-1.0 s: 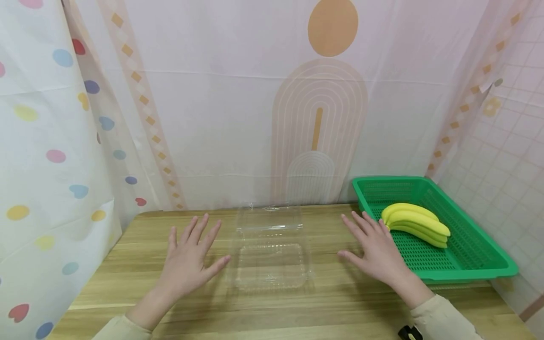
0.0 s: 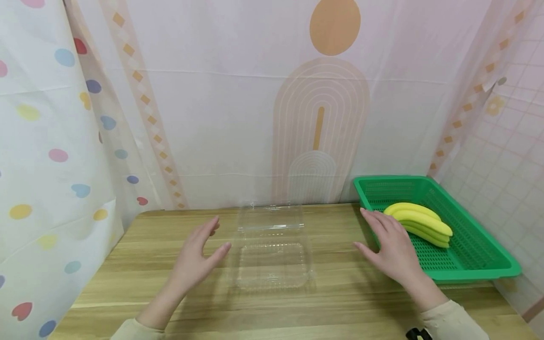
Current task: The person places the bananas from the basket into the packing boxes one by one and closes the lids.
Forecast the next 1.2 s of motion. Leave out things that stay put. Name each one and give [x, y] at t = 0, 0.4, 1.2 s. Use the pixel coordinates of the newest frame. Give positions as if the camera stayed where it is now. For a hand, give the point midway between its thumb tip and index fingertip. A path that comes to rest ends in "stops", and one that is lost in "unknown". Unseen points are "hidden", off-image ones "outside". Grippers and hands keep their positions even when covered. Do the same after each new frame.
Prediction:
right hand: [345, 225] [353, 223] [375, 221]

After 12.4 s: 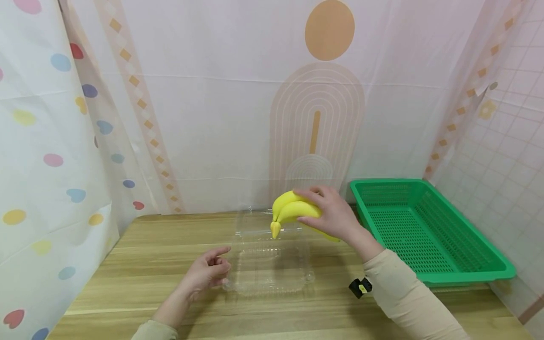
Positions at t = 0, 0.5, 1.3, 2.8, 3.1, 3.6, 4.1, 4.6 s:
bunch of yellow bananas: [302, 210] [284, 220] [271, 234] [268, 253] stops
right hand: [284, 206] [266, 218] [249, 232] [244, 250] [245, 250] [251, 250] [265, 241] [275, 235]

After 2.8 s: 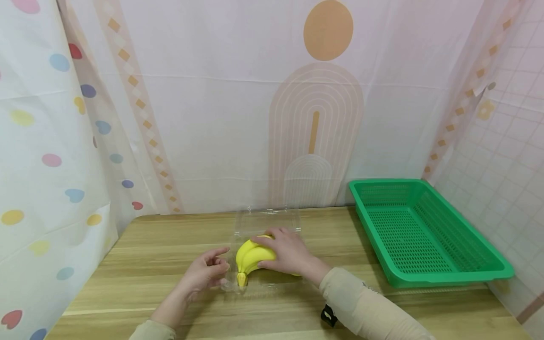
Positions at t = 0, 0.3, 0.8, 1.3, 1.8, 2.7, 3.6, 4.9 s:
left hand: [217, 256] [217, 255] [217, 255] [217, 255] [217, 255] [215, 251] [211, 230] [217, 217]
right hand: [243, 250] [244, 251] [250, 250] [264, 241] [274, 235] [292, 221] [298, 217] [292, 213]

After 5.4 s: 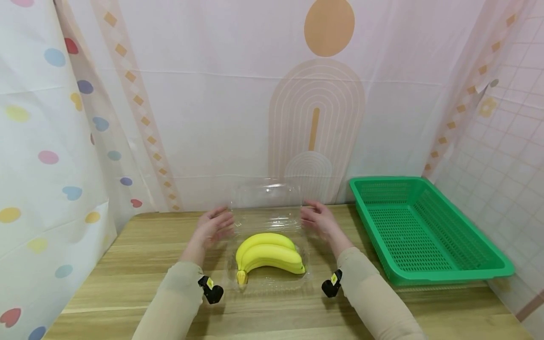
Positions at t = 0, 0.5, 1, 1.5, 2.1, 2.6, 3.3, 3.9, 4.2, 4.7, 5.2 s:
clear plastic clamshell box: [268, 244] [268, 241] [269, 243] [268, 245] [268, 249] [268, 253] [269, 255] stops
left hand: [217, 210] [217, 206] [218, 207] [214, 215] [214, 227] [212, 234] [213, 243] [213, 249] [214, 252] [216, 257] [215, 257]
right hand: [292, 206] [291, 201] [292, 202] [293, 209] [295, 219] [297, 225] [298, 236] [297, 244] [298, 247] stops

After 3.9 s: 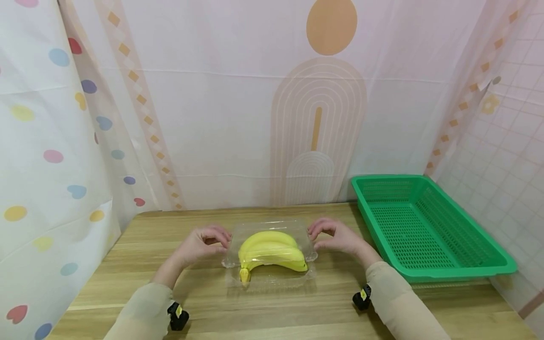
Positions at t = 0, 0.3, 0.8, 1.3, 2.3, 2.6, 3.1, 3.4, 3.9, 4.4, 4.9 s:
left hand: [215, 247] [217, 250] [218, 255] [218, 255] [209, 249] [206, 248] [203, 254] [205, 258] [210, 264] [218, 266] [219, 268]
right hand: [300, 243] [300, 246] [300, 250] [300, 250] [303, 242] [304, 241] [307, 241] [308, 244] [303, 254] [299, 257] [297, 263]

